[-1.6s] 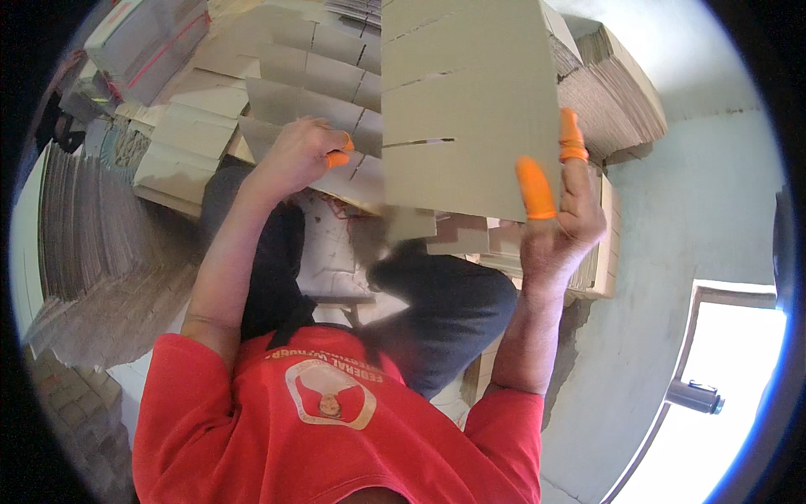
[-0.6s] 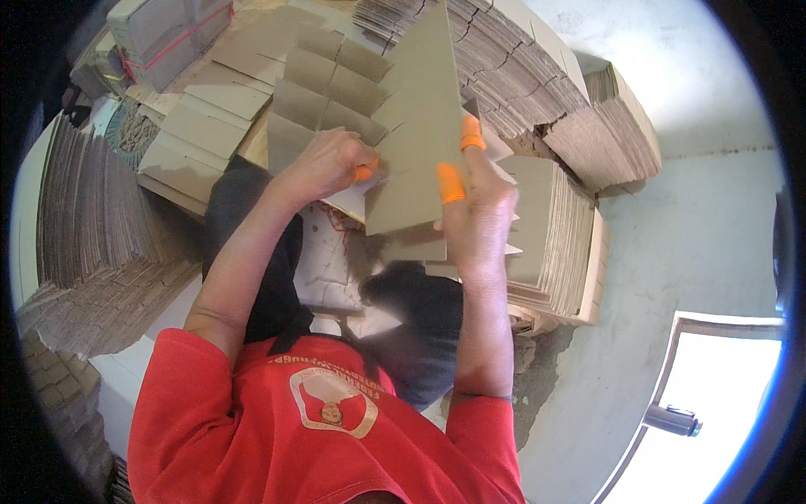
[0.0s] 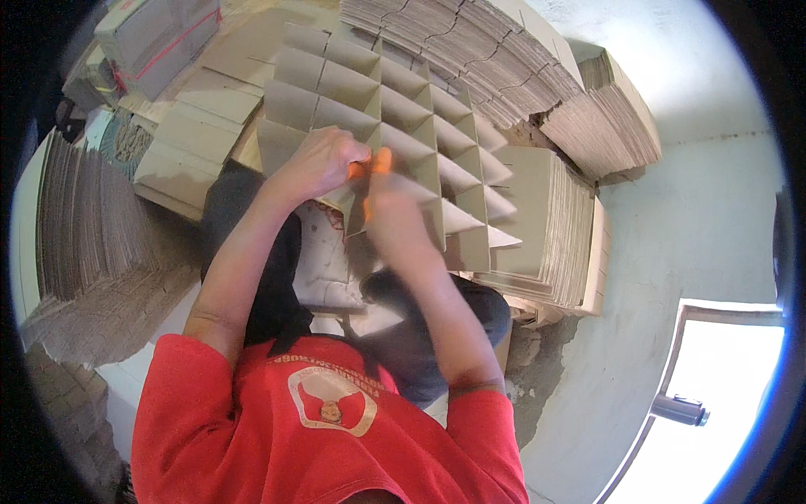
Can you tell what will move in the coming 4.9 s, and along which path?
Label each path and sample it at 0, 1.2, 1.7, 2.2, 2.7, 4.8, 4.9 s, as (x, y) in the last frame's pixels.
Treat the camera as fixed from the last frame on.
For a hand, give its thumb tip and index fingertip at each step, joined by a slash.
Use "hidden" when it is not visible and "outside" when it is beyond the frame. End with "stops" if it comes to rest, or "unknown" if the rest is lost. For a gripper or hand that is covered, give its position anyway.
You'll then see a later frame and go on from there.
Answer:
cardboard divider grid: (384, 139) (403, 156) (317, 122) (317, 111) (310, 104) (384, 126) (391, 122)
short slotted cardboard sheet: (526, 212) (650, 197) (409, 91) (381, 71) (368, 77) (308, 123) (309, 124)
left hand: (354, 167)/(356, 161) (302, 149)/(315, 109) (297, 146)/(300, 135) (301, 146)/(299, 137) (302, 141)/(304, 133) (297, 142)/(305, 117) (294, 140)/(303, 111)
right hand: (375, 196)/(384, 159) (611, 253)/(643, 249) (467, 123)/(506, 66) (434, 90)/(458, 43) (430, 85)/(448, 43) (330, 146)/(350, 132) (338, 139)/(362, 127)

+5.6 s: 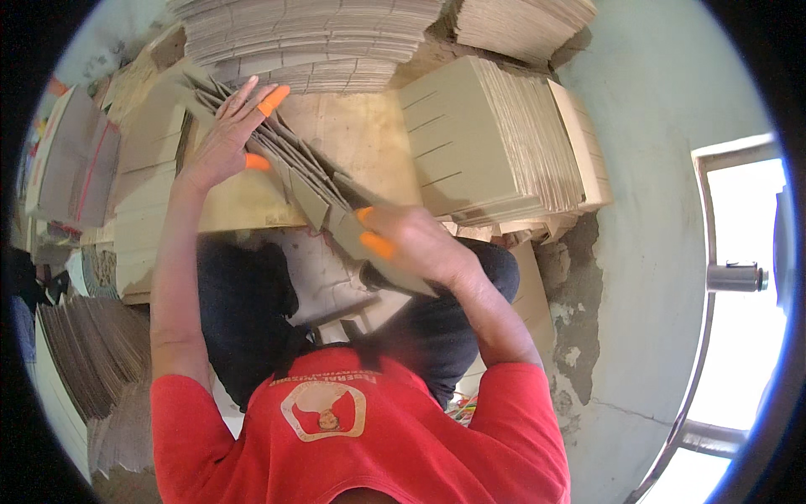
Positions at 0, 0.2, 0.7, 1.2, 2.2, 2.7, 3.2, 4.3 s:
cardboard divider grid: (309, 176) (320, 167) (125, 101) (122, 112) (149, 100) (149, 100) (149, 100) hidden
short slotted cardboard sheet: (456, 136) (456, 136) (456, 136) (450, 136) (580, 46) (538, 25) (524, 27) (536, 15)
long slotted cardboard sheet: hidden hidden outside outside outside outside outside (292, 43)
left hand: (248, 143)/(284, 92) (249, 133)/(278, 112) unknown
right hand: (368, 240)/(364, 219) (381, 231)/(382, 221) (542, 132)/(585, 103) (495, 160)/(511, 137) (567, 120)/(574, 124) (530, 86)/(527, 86) (511, 88)/(503, 73) (490, 92)/(476, 73)

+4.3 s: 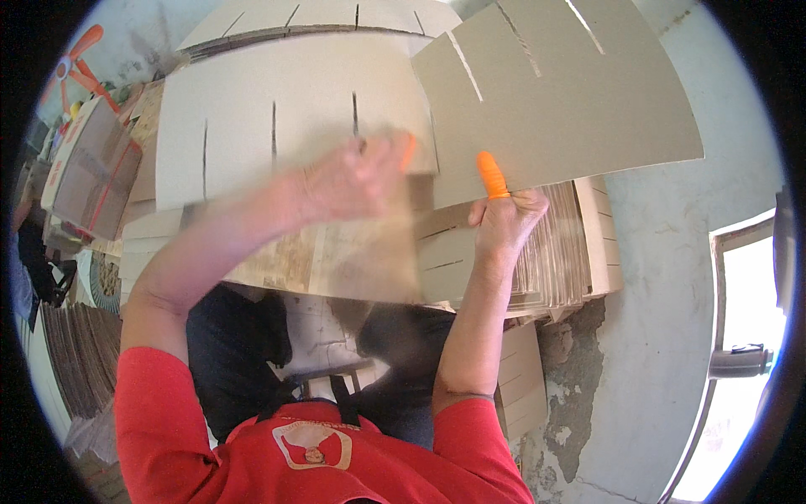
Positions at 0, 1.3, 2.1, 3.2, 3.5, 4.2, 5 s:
short slotted cardboard sheet: (554, 94) (524, 98) (524, 100) (517, 115) (506, 107) (496, 115) (493, 115)
long slotted cardboard sheet: (296, 113) (348, 186) (342, 191) (339, 260) (351, 271) hidden hidden
long slotted cardboard sheet: (321, 15) (305, 21) (282, 50) (272, 130) (279, 153) (337, 200) (336, 198)
long slotted cardboard sheet: hidden hidden hidden (298, 21) (298, 21) (299, 19) (281, 55)
left hand: (373, 174)/(384, 155) (378, 16)/(363, 14) (375, 69)/(378, 60) (352, 170)/(359, 150) (375, 196)/(381, 177) (378, 33)/outside (366, 56)/(379, 41)
right hand: (497, 184)/(483, 164) (467, 194)/(453, 169) (446, 179)/(448, 172) (511, 194)/(504, 180) (499, 185)/(485, 172) (477, 191)/(477, 187) (471, 192)/(475, 191)

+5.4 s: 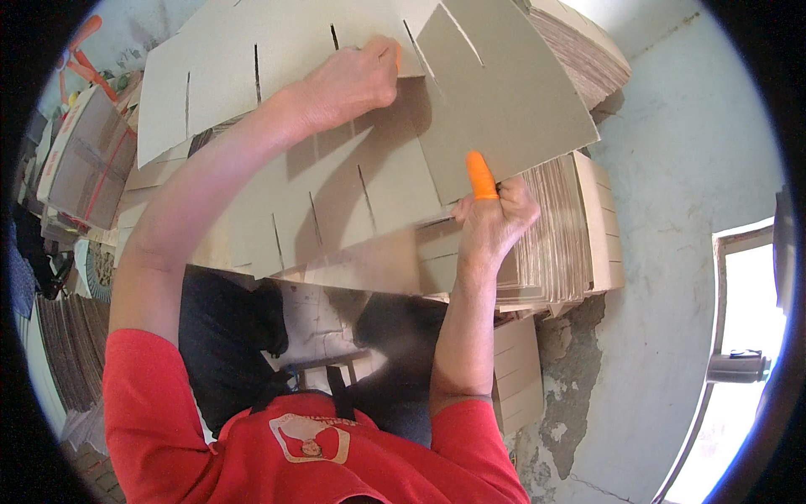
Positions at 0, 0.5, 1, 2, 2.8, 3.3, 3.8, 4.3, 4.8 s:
short slotted cardboard sheet: (497, 101) (482, 103) (471, 110) (477, 108) (471, 100) (404, 220) (405, 206) (413, 219) (390, 215)
long slotted cardboard sheet: (334, 202) (327, 232) hidden hidden hidden hidden hidden hidden hidden
long slotted cardboard sheet: (277, 66) (282, 112) (339, 181) (338, 180) hidden hidden hidden hidden hidden
long slotted cardboard sheet: hidden (300, 9) (307, 6) (278, 36) (285, 137) (306, 149) (307, 134) (294, 128) (278, 142)
cardboard divider grid: hidden hidden hidden hidden hidden (317, 199) (320, 185) (309, 177) (299, 199)
left hand: (364, 84)/(368, 70) (367, 160)/(375, 142) (376, 16)/outside (369, 39)/(391, 13) (401, 169)/(419, 147) (289, 214)/(279, 148) (259, 162)/(254, 121) (275, 217)/(283, 185) (266, 225)/(264, 213)
right hand: (474, 188)/(471, 184) (472, 168)/(480, 160) (476, 179)/(466, 164) (464, 187)/(465, 179) (444, 168)/(503, 126) (410, 98)/(404, 81) (396, 111)/(407, 77) (394, 146)/(388, 134) (410, 230)/(445, 203)

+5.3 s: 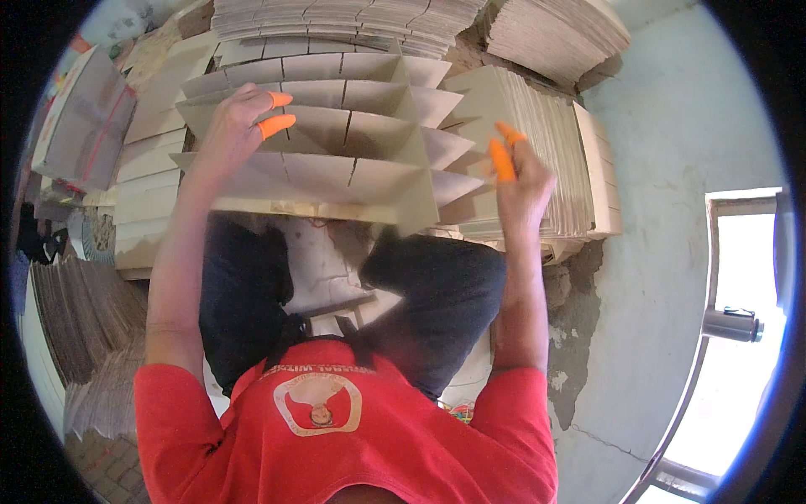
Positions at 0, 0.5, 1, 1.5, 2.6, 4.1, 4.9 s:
cardboard divider grid: (327, 132) (337, 132) (339, 134) (324, 137) (288, 129) (321, 130) (314, 136)
short slotted cardboard sheet: (476, 126) (476, 126) (516, 142) (565, 111) (55, 281) (200, 170) (248, 150)
left hand: (290, 121)/(287, 103) (283, 133)/(286, 115) (288, 143)/(287, 110) (309, 165)/(306, 154) (331, 168)/(329, 161) (321, 61)/(326, 49) (299, 58)/(307, 49)
right hand: (491, 148)/(499, 129) (486, 124)/(508, 103) (545, 172)/(571, 167) (622, 147)/(655, 118) (471, 138)/(502, 73) (393, 196)/(406, 121) (390, 176)/(385, 106)

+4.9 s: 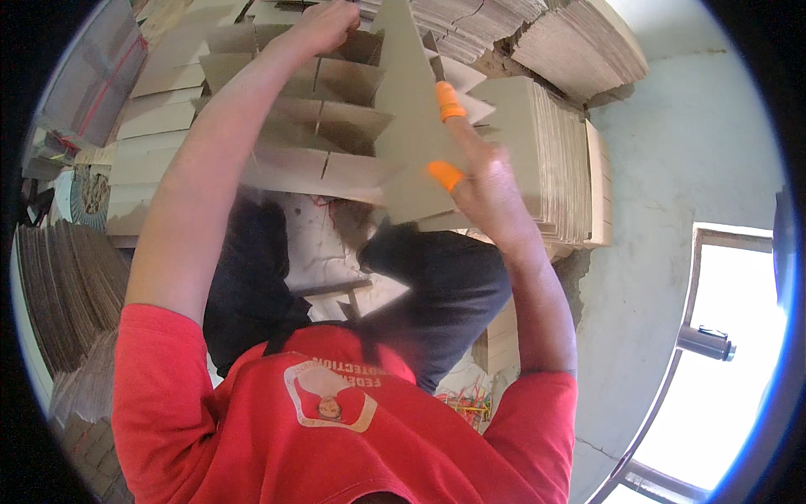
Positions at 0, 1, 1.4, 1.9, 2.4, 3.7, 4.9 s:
cardboard divider grid: (334, 113) (332, 116) (326, 108) (316, 106) (302, 112) (275, 106) (276, 105)
short slotted cardboard sheet: (413, 126) (378, 135) (393, 129) (389, 126) hidden hidden hidden
short slotted cardboard sheet: (510, 132) (510, 132) (514, 134) (549, 126) (497, 121) (364, 94) (294, 115)
short slotted cardboard sheet: hidden hidden hidden hidden (422, 73) (467, 224) (467, 224)
left hand: (331, 33)/(341, 24) (347, 166)/(349, 155) (359, 164)/(358, 153) (363, 163)/(360, 148) (348, 171)/(361, 124) (303, 142)/(304, 136) (310, 137)/(313, 129)
right hand: (433, 167)/(441, 99) (461, 161)/(465, 145) (519, 183)/(539, 167) (578, 169)/(587, 168) (566, 161)/(559, 159) (469, 83)/(486, 28) (371, 112)/(365, 57)

